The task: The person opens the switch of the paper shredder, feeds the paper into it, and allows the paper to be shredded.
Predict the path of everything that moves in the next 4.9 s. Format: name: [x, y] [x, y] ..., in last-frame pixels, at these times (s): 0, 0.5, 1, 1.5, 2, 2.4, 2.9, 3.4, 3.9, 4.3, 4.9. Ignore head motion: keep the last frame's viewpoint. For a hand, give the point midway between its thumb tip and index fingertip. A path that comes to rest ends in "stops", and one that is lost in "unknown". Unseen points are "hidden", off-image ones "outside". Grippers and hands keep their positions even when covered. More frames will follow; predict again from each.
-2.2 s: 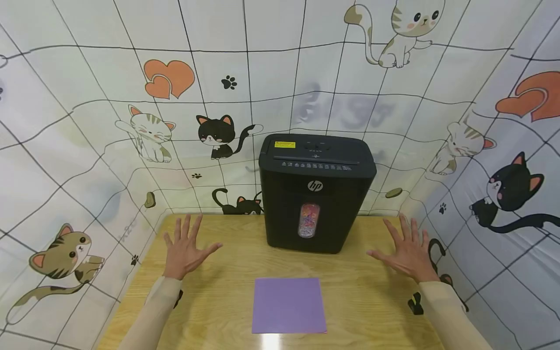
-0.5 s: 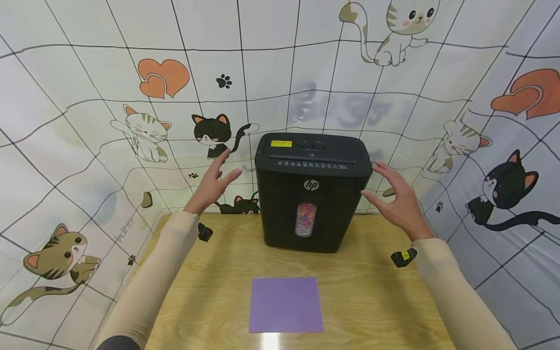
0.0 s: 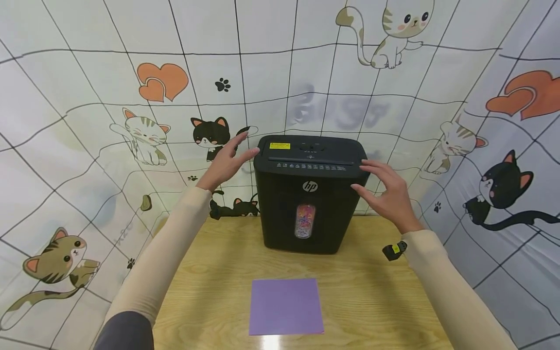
left hand: [256, 140] [283, 130] [304, 128] [315, 134] [317, 137] [316, 140] [315, 140] [314, 139] [313, 139] [313, 139] [324, 133]

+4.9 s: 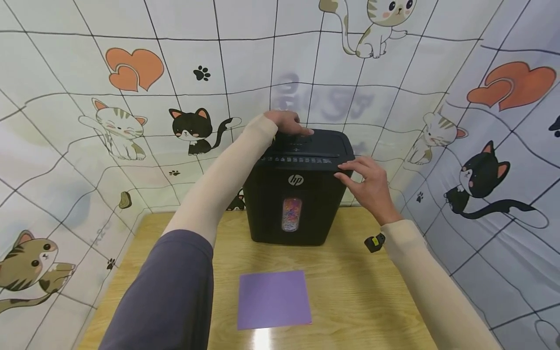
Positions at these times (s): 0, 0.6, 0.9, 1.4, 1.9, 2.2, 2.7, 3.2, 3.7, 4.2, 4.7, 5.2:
left hand: [309, 126] [302, 112] [286, 109] [267, 116] [247, 132] [230, 150] [220, 182] [215, 217] [224, 245] [239, 267] [255, 286] [262, 298]
right hand: [341, 172] [341, 173] [341, 172] [341, 172] [343, 174] [348, 175] [357, 190] [349, 217] [333, 245] [311, 270] [298, 289] [294, 297]

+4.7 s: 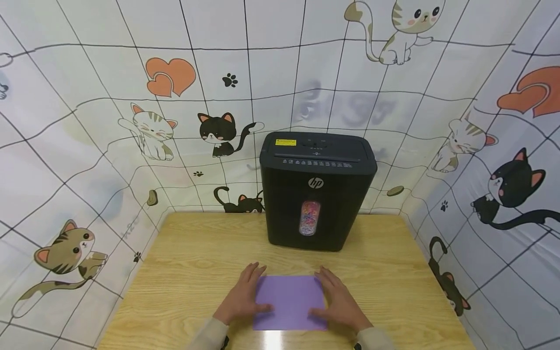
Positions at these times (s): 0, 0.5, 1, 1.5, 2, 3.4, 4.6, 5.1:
purple sheet of paper: [290, 302] [290, 302] [290, 302] [290, 302] [289, 302] [290, 304] [291, 299] [292, 291]
left hand: [273, 287] [279, 300] [279, 303] [279, 302] [279, 303] [279, 304] [269, 281] [267, 282]
right hand: [315, 293] [311, 300] [310, 302] [310, 302] [309, 303] [310, 293] [321, 287] [323, 281]

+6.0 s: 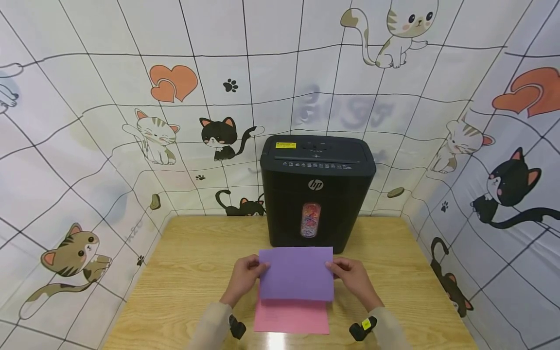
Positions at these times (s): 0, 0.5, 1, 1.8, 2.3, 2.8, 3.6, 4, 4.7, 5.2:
purple sheet of paper: [297, 273] [301, 257] [305, 236] [313, 202] [317, 181] [318, 159] [321, 133] [320, 133] [320, 133] [319, 138]
left hand: [272, 267] [275, 248] [278, 225] [283, 192] [284, 170] [285, 148] [288, 122] [288, 123] [290, 124] [290, 131]
right hand: [330, 265] [337, 250] [342, 231] [354, 199] [359, 178] [361, 154] [363, 127] [361, 126] [360, 127] [358, 134]

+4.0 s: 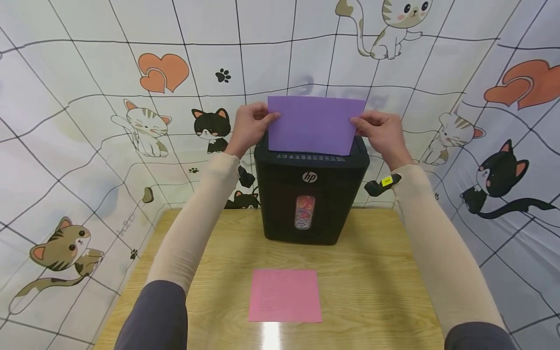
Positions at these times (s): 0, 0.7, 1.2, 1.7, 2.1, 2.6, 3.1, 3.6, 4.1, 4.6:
purple sheet of paper: [314, 125] [314, 126] [313, 131] [314, 135] [313, 134] [312, 135] [314, 136] [314, 137] [314, 142] [312, 147]
left hand: [282, 115] [284, 117] [284, 124] [285, 130] [284, 131] [284, 132] [285, 132] [285, 135] [286, 135] [283, 129]
right hand: [355, 119] [354, 120] [352, 127] [352, 132] [352, 134] [351, 136] [352, 136] [351, 139] [351, 139] [349, 133]

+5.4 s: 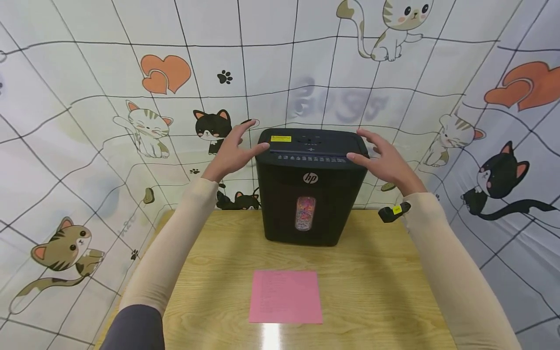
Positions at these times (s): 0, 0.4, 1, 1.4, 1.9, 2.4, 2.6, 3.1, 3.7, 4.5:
right hand: [357, 142] [365, 158] [370, 187] [365, 209] [348, 236] [329, 259] [321, 267] [306, 289] [304, 295] [303, 296]

